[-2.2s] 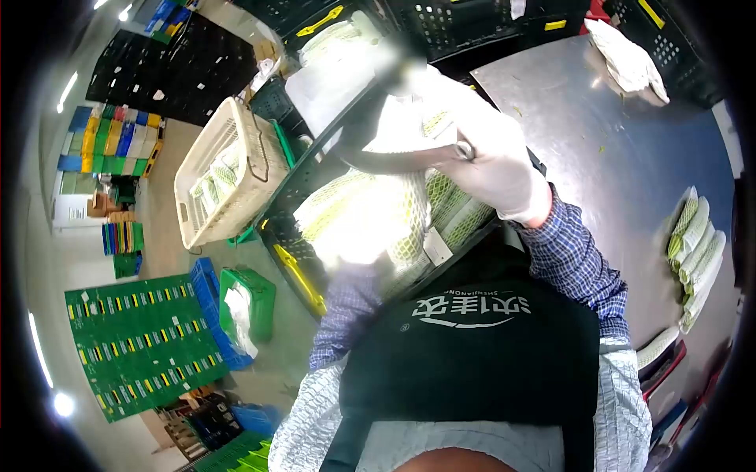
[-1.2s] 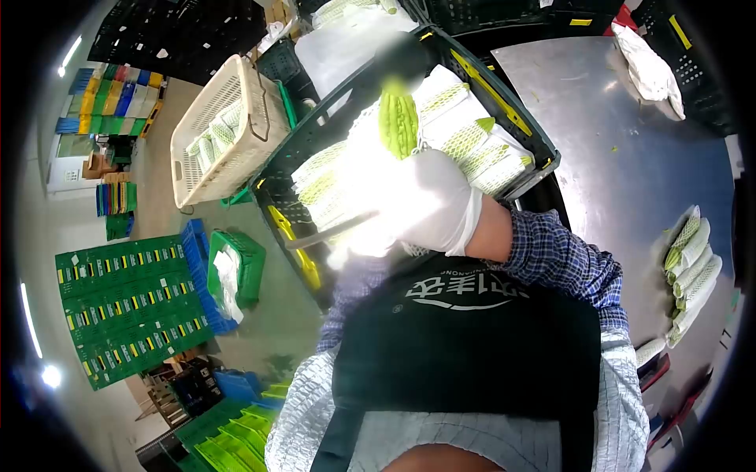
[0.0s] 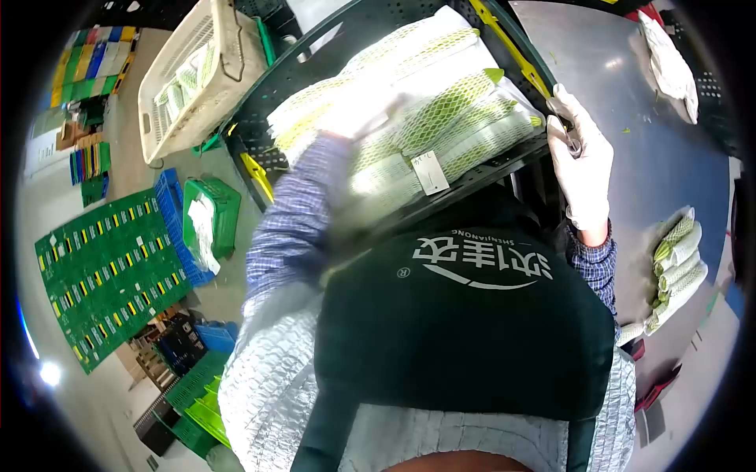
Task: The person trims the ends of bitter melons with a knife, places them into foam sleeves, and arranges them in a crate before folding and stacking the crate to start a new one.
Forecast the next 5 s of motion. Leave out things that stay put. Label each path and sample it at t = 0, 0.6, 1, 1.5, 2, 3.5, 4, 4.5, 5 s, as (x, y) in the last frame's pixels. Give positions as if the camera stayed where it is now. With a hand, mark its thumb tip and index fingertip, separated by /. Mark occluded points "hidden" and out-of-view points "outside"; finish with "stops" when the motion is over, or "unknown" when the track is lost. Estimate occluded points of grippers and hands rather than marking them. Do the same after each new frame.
curved knife: (566, 127) (548, 113) (403, 95) (525, 115) (450, 125) (536, 52) (630, 235) (637, 246) (641, 254)
bitter melon in foam net: (408, 100) (409, 81) (376, 117) (359, 69) (384, 83) (393, 109) (666, 200) (616, 321) (624, 325)
left hand: (400, 92)/(395, 91) (416, 127)/(418, 98) (354, 176)/(422, 169) (399, 118)/(336, 73) (364, 108)/(302, 86) (424, 97)/(376, 62) (608, 160)/(606, 163) (375, 98)/(372, 98) (430, 68)/(415, 36)
right hand: (551, 125)/(561, 91) (538, 113)/(542, 84) (392, 108)/(399, 12) (437, 100)/(443, 51) (440, 134)/(432, 114) (508, 65)/(505, 35) (631, 220)/(643, 168) (616, 315)/(629, 324) (642, 257)/(667, 241)

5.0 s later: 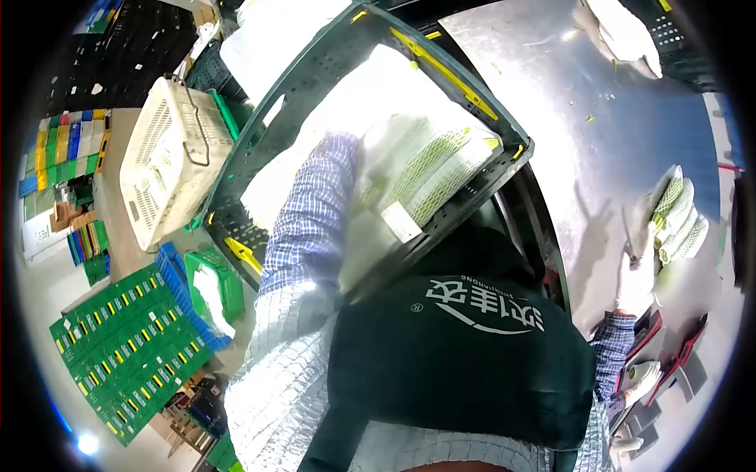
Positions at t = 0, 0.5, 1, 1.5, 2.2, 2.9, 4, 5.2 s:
curved knife: (630, 245) (570, 189) (364, 273) (375, 248) (413, 246) (496, 204) (516, 194) (341, 283)
bitter melon in foam net: hidden (359, 126) (333, 219) (326, 202) (327, 223) (162, 185) hidden hidden
bitter melon in foam net: hidden hidden hidden hidden hidden hidden (438, 155) (318, 199)
left hand: (378, 116)/(356, 85) (368, 149)/(348, 98) (326, 212)/(366, 164) (382, 196)/(297, 152) (325, 230)/(265, 192) (138, 187)/(145, 179) (434, 176)/(419, 158) (367, 225)/(353, 195)
right hand: (631, 247)/(654, 225) (557, 180)/(568, 146) (381, 220)/(348, 205) (407, 234)/(400, 237) (421, 224)/(397, 221) (500, 175)/(488, 164) (518, 179)/(512, 158) (356, 241)/(336, 232)

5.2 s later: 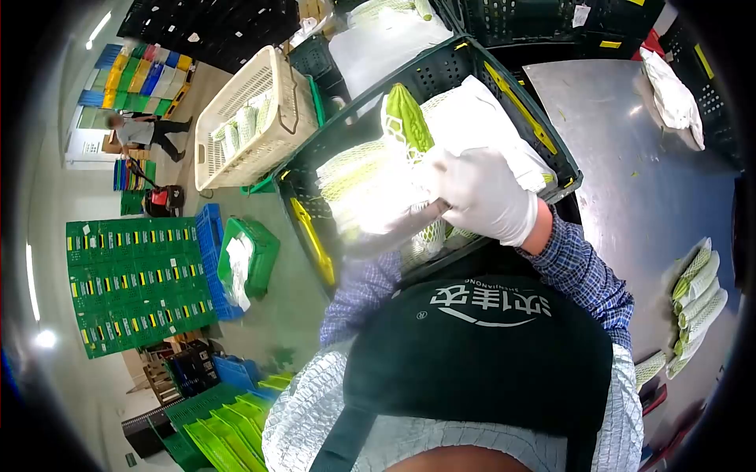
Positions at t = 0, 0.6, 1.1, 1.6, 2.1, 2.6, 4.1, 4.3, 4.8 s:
curved knife: (413, 223) (417, 281) (443, 218) (455, 223) (418, 261) (446, 180) (484, 108) (482, 115) (512, 103)
bitter melon in foam net: (411, 159) (408, 176) (411, 161) (392, 159) (380, 177) (386, 182) (410, 160) (413, 162) (339, 157)
left hand: (439, 199)/(434, 172) (422, 196)/(425, 166) (438, 184)/(405, 141) (389, 164)/(357, 138) (349, 164)/(334, 147) (375, 167)/(356, 148) (414, 163)/(397, 136) (411, 175)/(393, 146) (344, 154)/(347, 144)
right hand: (436, 192)/(426, 177) (433, 239)/(423, 231) (459, 196)/(446, 177) (450, 189)/(456, 162) (424, 221)/(414, 207) (419, 202)/(421, 166) (453, 150)/(444, 130) (447, 156)/(441, 135) (483, 136)/(483, 114)

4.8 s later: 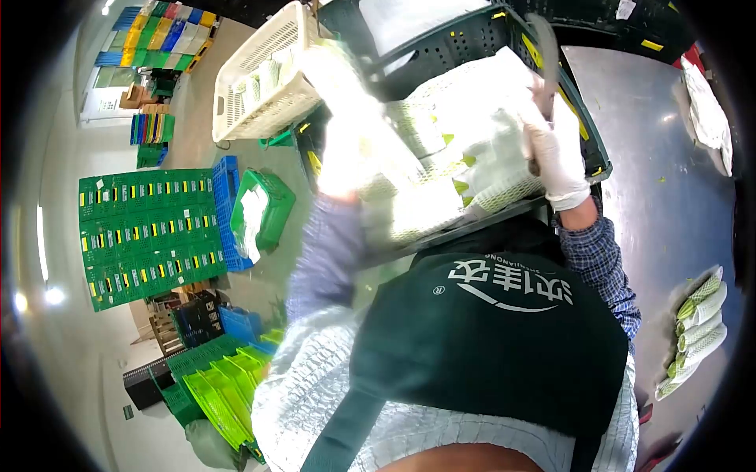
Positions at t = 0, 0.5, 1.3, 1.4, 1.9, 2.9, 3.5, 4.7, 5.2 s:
curved knife: (549, 77) (641, 130) (615, 107) (552, 64) (566, 76) (585, 134) (524, 135) (548, 117) (588, 89)
bitter melon in foam net: hidden hidden (481, 121) (465, 124) (273, 66) hidden hidden hidden hidden
bitter melon in foam net: hidden hidden hidden hidden hidden (388, 126) (400, 111) (431, 115) (307, 55)
left hand: (366, 108)/(370, 100) (445, 126)/(443, 118) (493, 119)/(497, 97) (475, 113)/(486, 101) (253, 68)/(255, 70) (394, 150)/(380, 122) (415, 137)/(413, 105) (443, 123)/(401, 89) (330, 81)/(296, 64)
right hand: (515, 106)/(517, 84) (607, 129)/(596, 117) (579, 114)/(574, 102) (517, 89)/(522, 51) (527, 96)/(530, 69) (553, 135)/(551, 130) (498, 134)/(501, 93) (487, 123)/(490, 98) (526, 98)/(523, 69)

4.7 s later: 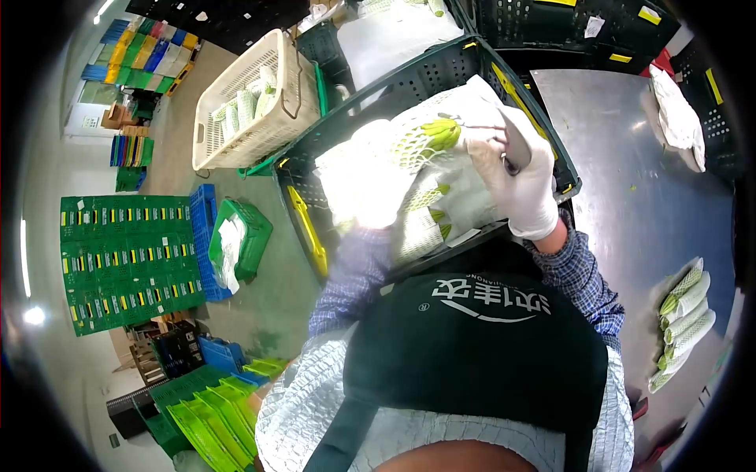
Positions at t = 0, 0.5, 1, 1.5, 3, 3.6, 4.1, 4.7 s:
curved knife: (516, 146) (553, 118) (559, 133) (551, 156) (404, 170) (392, 125) (406, 129) (408, 130)
bitter melon in foam net: (408, 147) (290, 88) (260, 91) hidden hidden hidden hidden hidden
bitter melon in foam net: hidden hidden (375, 143) (370, 148) (355, 188) (376, 190) (380, 187) (391, 188)
left hand: (419, 155)/(380, 124) (312, 115)/(280, 97) (365, 149)/(359, 129) (358, 168)/(347, 145) (410, 204)/(402, 156) (419, 208)/(394, 145) (399, 185)/(390, 150) (403, 186)/(391, 145)
right hand: (461, 156)/(463, 132) (496, 130)/(494, 103) (519, 138)/(511, 127) (515, 160)/(511, 152) (387, 192)/(386, 173) (386, 167)/(382, 147) (393, 187)/(398, 169) (395, 187)/(411, 166)

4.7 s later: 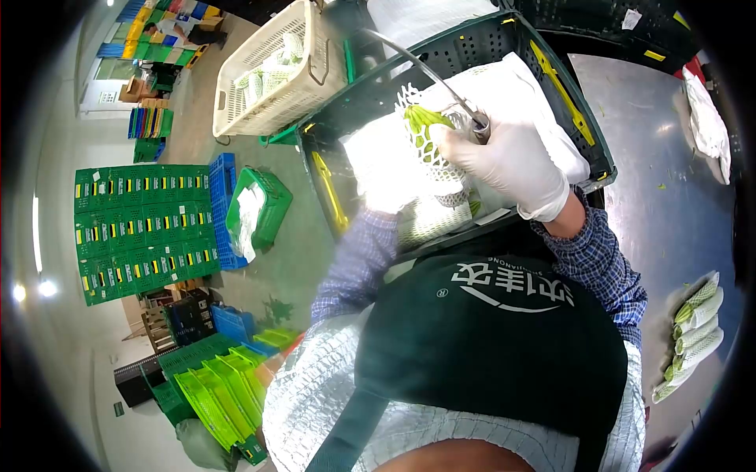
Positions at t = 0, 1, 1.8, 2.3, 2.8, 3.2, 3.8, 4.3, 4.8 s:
curved knife: (451, 92) (442, 129) (529, 101) (554, 118) (580, 140) hidden hidden hidden (452, 85)
bitter melon in foam net: (435, 147) (407, 133) (382, 110) (431, 137) (650, 151) (657, 312) (652, 355) hidden hidden
bitter melon in foam net: hidden hidden hidden hidden hidden hidden (407, 146) (380, 103) (413, 185)
left hand: (439, 154)/(427, 111) (404, 133)/(401, 112) (389, 110)/(384, 89) (454, 138)/(430, 114) (487, 126)/(499, 104) (426, 129)/(436, 129) (403, 157)/(397, 135) (398, 136)/(379, 114) (441, 214)/(416, 158)
right hand: (435, 150)/(452, 131) (441, 149)/(447, 157) (510, 104)/(512, 69) (528, 86)/(532, 66) (583, 182)/(588, 106) (644, 322)/(657, 314) (606, 297)/(635, 284) (654, 222)/(669, 195) (429, 120)/(424, 77)

